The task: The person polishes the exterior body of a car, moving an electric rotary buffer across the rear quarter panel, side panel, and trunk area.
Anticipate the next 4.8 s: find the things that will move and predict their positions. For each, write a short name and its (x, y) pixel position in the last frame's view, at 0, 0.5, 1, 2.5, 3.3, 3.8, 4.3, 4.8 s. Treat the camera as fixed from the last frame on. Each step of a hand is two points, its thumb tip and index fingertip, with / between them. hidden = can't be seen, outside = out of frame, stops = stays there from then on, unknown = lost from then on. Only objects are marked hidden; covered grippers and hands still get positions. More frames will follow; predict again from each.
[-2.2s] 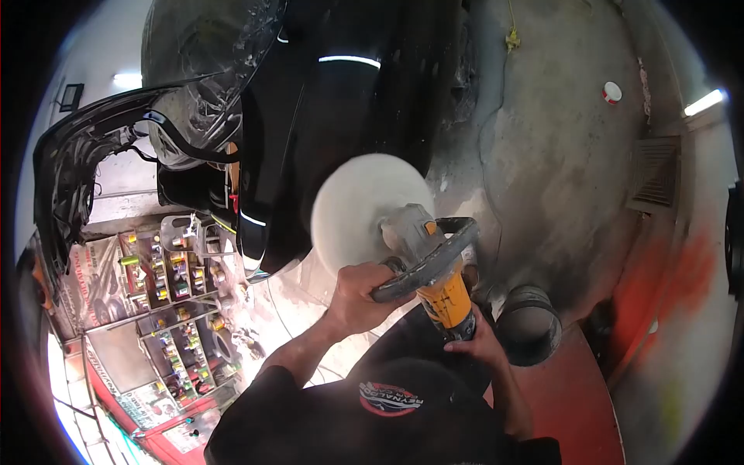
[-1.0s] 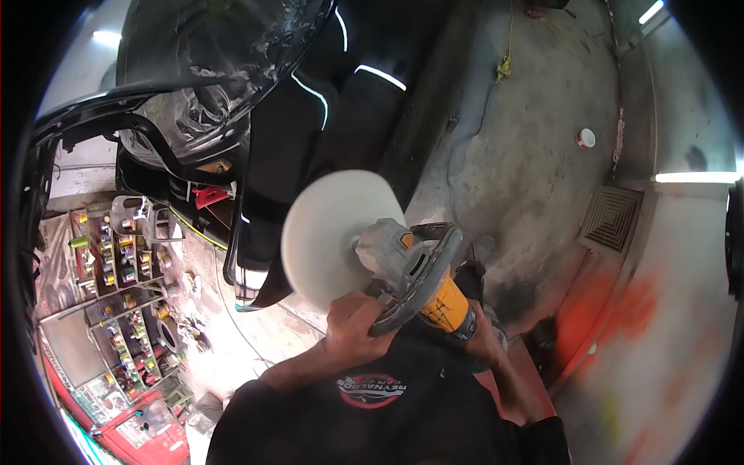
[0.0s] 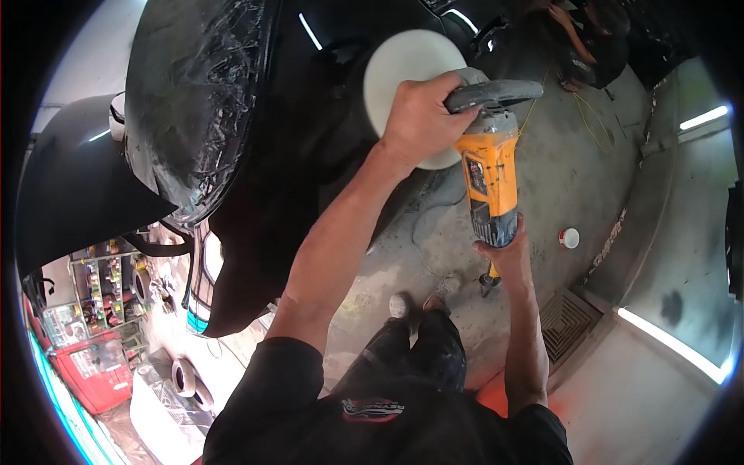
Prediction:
yellow electric rotary buffer with white pad: (479, 126) (372, 213) (475, 82) outside (321, 217) (210, 351) (251, 291) (455, 86)
left hand: (473, 109)/(459, 96) (343, 256)/(324, 259) (472, 81)/(457, 76) unknown
right hand: (474, 245)/(501, 214) (441, 322)/(464, 276) (530, 218)/(548, 173) (501, 21)/outside (450, 289)/(448, 234) (287, 354)/(260, 316) (374, 319)/(361, 270) (494, 226)/(517, 185)

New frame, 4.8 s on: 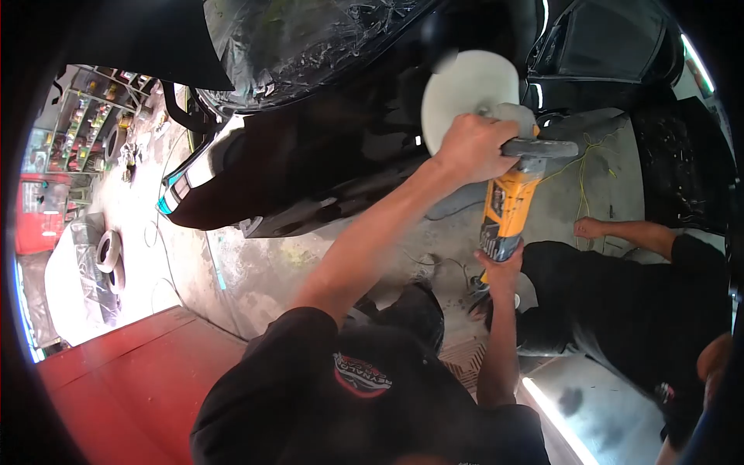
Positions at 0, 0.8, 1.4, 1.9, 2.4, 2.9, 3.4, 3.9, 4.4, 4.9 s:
yellow electric rotary buffer with white pad: (511, 145) (518, 98) (467, 124) (515, 120) (482, 154) (525, 153) (457, 179) (516, 170) (386, 211) (383, 239)
left hand: (504, 157)/(503, 142) (519, 107)/(522, 86) (458, 143)/(447, 132) (519, 135)/(524, 120) (482, 173)/(476, 163) (523, 155)/(515, 148) (452, 200)/(444, 195) (525, 184)/(527, 176) (380, 241)/(374, 244) (395, 261)/(385, 268)
right hand: (472, 255)/(505, 236) (469, 227)/(510, 208) (441, 241)/(476, 215) (468, 236)/(505, 219) (452, 266)/(483, 241) (505, 266)/(532, 244) (456, 283)/(484, 256) (465, 264)/(494, 248) (385, 297)/(412, 273) (347, 309)/(371, 291)

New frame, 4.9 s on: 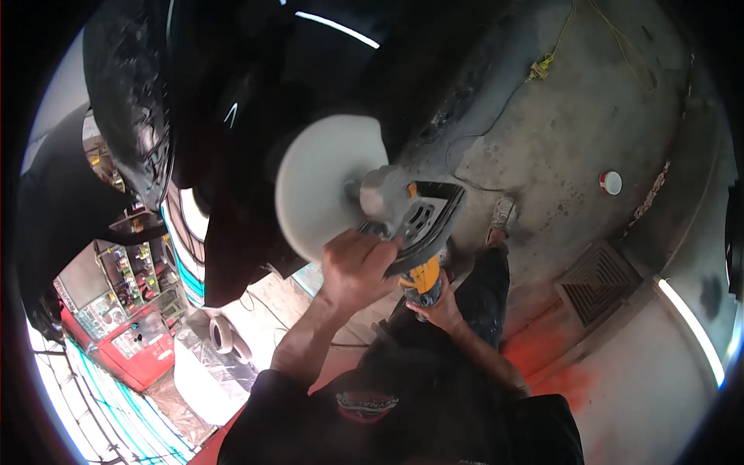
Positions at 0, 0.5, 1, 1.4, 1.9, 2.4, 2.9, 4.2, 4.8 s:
yellow electric rotary buffer with white pad: (389, 207) (496, 104) (548, 47) (553, 43) (461, 166) (533, 82) (451, 168) (414, 208) (361, 278)
left hand: (396, 242)/(379, 264) (514, 114)/(515, 104) (565, 38)/(563, 28) (569, 31)/(568, 18) (482, 177)/(481, 172) (555, 76)/(554, 66) (462, 190)/(467, 179) (429, 239)/(426, 233) (371, 304)/(370, 303)
right hand: (407, 305)/(426, 269) (477, 227)/(495, 197) (528, 152)/(537, 133) (536, 141)/(546, 120) (456, 268)/(469, 240) (508, 173)/(518, 154) (439, 268)/(455, 240) (416, 294)/(430, 266) (378, 339)/(387, 315)

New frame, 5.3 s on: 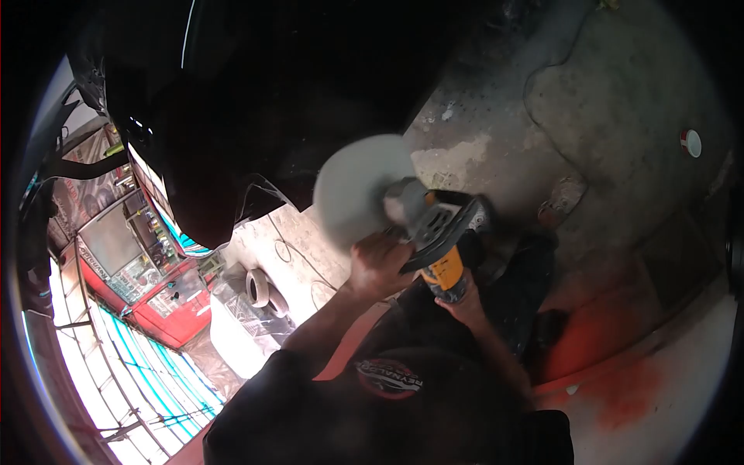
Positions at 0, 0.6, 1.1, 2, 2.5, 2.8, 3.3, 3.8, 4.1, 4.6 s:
yellow electric rotary buffer with white pad: (413, 212) (371, 223) (493, 19) (472, 54) outside hidden (343, 143) (511, 35) hidden outside
left hand: (413, 250)/(406, 253) (356, 298)/(340, 320) (548, 35)/(533, 40) (506, 110)/(493, 131) outside unknown
right hand: (435, 300)/(452, 269) (421, 301)/(441, 262) (504, 232)/(540, 178) (508, 239)/(543, 181) (566, 212)/(594, 136) (642, 58)/(657, 24) (508, 254)/(534, 183) (530, 221)/(561, 169) (608, 108)/(630, 77) (616, 147)/(629, 87)

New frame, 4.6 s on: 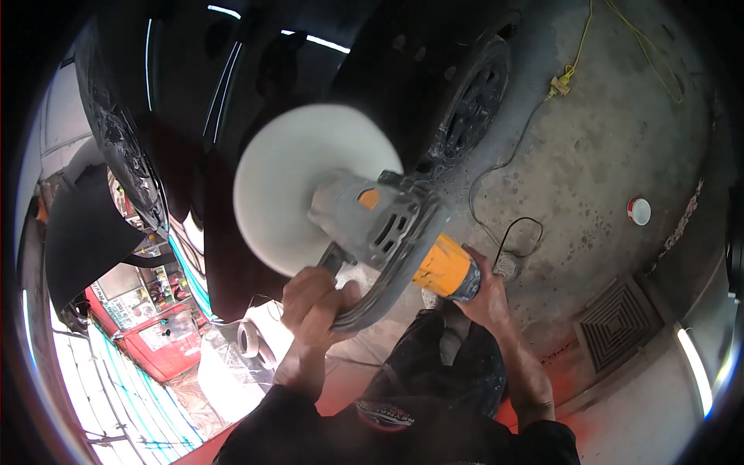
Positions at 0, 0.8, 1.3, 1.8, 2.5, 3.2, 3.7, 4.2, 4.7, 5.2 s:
yellow electric rotary buffer with white pad: (363, 221) (397, 232) (460, 75) (314, 261) outside outside hidden hidden hidden outside
left hand: (358, 276)/(343, 289) (401, 274)/(383, 292) (459, 117)/(445, 106) (280, 327)/(263, 344) outside unknown
right hand: (449, 288)/(468, 245) (444, 307)/(461, 271) (481, 231)/(508, 199) (391, 343)/(416, 304) (527, 146)/(552, 84) (573, 67)/(580, 19) (605, 11)/outside unknown

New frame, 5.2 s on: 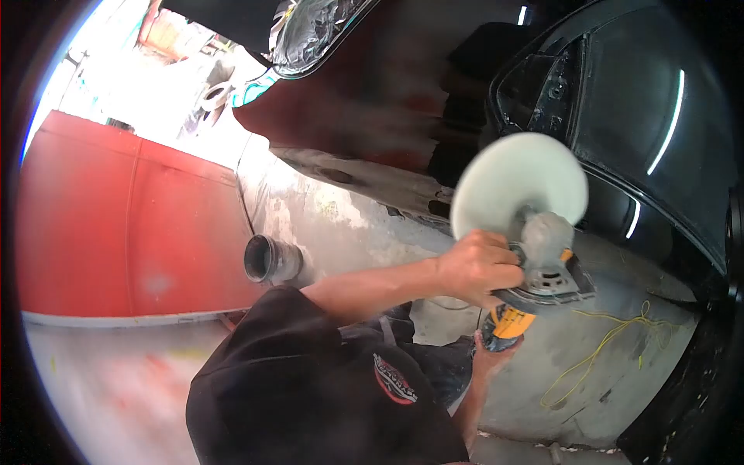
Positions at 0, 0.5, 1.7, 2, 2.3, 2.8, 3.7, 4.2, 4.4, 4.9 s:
yellow electric rotary buffer with white pad: (537, 242) (665, 298) (656, 302) (695, 320) (705, 330) (617, 288) (693, 330) (597, 285) (528, 257) (625, 291)
left hand: (506, 293)/(508, 281) (664, 333)/(671, 317) (661, 323)/(662, 324) (698, 335)/(703, 328) (712, 335)/(716, 329) (637, 335)/(632, 322) (700, 343)/(704, 338) (595, 330)/(596, 318) (523, 300)/(519, 299) (621, 331)/(629, 323)
right hand: (477, 334)/(519, 327) (597, 356)/(621, 353) (584, 366)/(610, 360) (631, 373)/(649, 370) (650, 366)/(660, 367) (559, 349)/(579, 342) (634, 363)/(647, 362) (541, 354)/(571, 342) (510, 337)/(541, 317) (568, 356)/(596, 349)

